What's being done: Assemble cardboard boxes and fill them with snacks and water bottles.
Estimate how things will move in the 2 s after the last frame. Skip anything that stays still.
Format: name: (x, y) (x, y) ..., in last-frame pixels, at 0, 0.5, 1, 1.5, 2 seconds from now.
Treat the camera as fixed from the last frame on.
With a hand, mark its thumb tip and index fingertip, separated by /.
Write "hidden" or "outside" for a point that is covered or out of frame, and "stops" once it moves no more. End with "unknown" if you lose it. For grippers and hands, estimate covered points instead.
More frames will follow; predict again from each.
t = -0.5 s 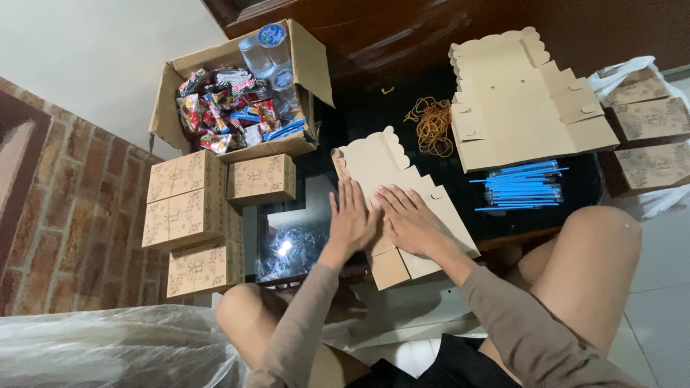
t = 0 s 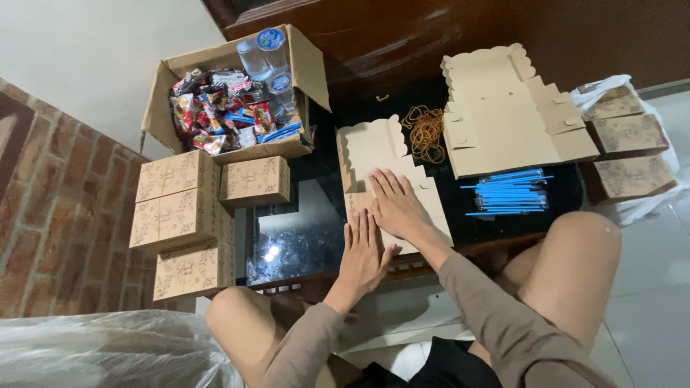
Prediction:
left hand: (395, 246)/(373, 216) (397, 240)/(372, 210) (421, 256)/(404, 223) (387, 234)/(364, 204) (376, 254)/(389, 218)
right hand: (376, 201)/(370, 178) (395, 211)/(404, 184) (395, 208)/(404, 183) (390, 211)/(403, 183) (397, 226)/(400, 200)

